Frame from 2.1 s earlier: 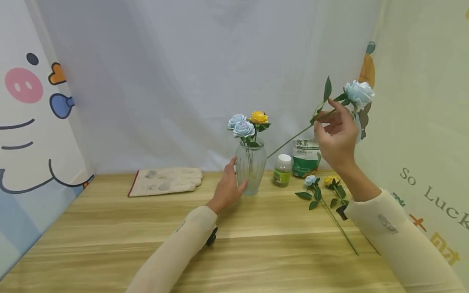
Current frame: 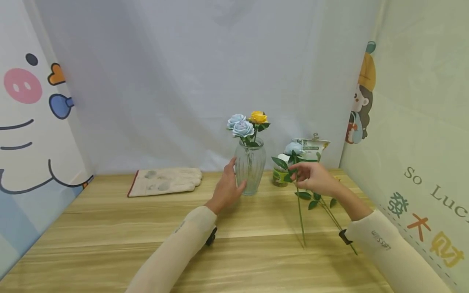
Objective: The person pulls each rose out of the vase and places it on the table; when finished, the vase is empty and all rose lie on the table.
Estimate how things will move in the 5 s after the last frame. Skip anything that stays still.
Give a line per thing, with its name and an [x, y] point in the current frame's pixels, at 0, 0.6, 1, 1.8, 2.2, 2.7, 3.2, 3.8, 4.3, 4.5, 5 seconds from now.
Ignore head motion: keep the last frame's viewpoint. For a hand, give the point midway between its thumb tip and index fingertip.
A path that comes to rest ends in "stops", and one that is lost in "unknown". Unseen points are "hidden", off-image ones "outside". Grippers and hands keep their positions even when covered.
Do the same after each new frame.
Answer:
light blue rose: [295, 150] [289, 160] [287, 165] [287, 176] [288, 178] [288, 183] [287, 184] stops
right hand: [286, 175] [284, 182] [285, 186] [286, 194] [287, 195] [288, 199] [287, 200] [289, 184] [283, 180] [281, 177] [276, 172]

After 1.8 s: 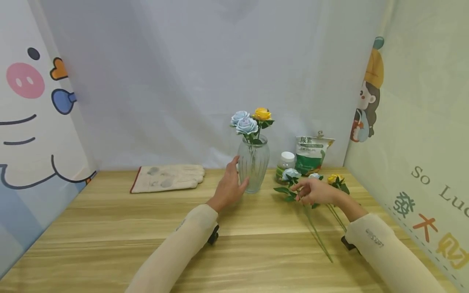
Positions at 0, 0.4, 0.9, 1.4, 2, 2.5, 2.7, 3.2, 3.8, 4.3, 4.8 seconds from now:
right hand: [289, 193] [291, 194] [291, 197] [290, 198] [293, 183] [287, 178] [285, 176] [279, 170] [273, 162] [264, 152] [254, 147]

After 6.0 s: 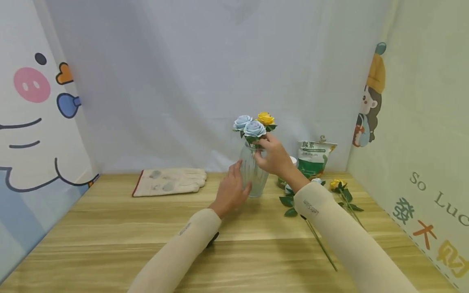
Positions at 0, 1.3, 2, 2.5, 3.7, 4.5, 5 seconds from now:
light blue rose: [254, 129] [255, 124] [249, 116] [263, 109] [311, 87] [339, 98] [328, 118]
right hand: [251, 148] [251, 142] [248, 135] [255, 129] [289, 107] [308, 119] [302, 140]

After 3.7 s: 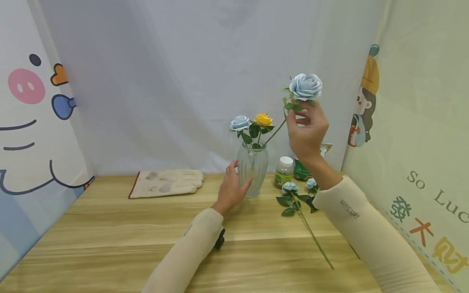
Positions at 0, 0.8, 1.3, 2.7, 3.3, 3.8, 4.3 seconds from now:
light blue rose: [306, 88] [334, 99] [323, 119] [284, 160] [277, 175] [272, 184] [267, 192]
right hand: [285, 108] [303, 120] [298, 141] [279, 178] [275, 191] [273, 200] [270, 206]

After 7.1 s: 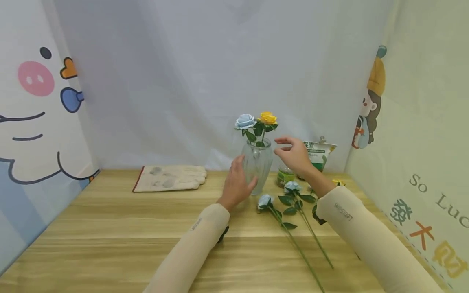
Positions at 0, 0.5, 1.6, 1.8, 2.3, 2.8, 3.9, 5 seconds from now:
yellow rose: [267, 119] [268, 119] [273, 121] [273, 121] [279, 112] [291, 99] [341, 75] [303, 128]
right hand: [269, 145] [255, 136] [259, 137] [260, 137] [262, 130] [272, 119] [305, 97] [286, 157]

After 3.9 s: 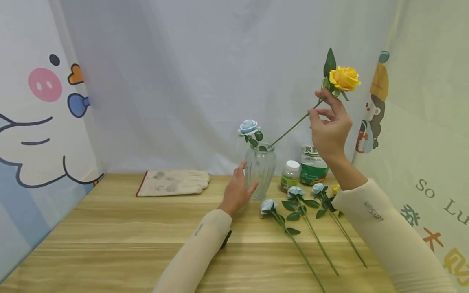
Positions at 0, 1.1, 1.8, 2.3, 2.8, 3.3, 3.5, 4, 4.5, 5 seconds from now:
yellow rose: [344, 80] [306, 132] [267, 188] [256, 211] [254, 216] stops
left hand: [248, 171] [248, 171] [245, 168] [246, 166] [247, 164] [247, 165] [247, 164] [248, 161] stops
right hand: [308, 101] [289, 161] [268, 210] [261, 230] [260, 234] [259, 234] [259, 233] [268, 211] [267, 177] [258, 154]

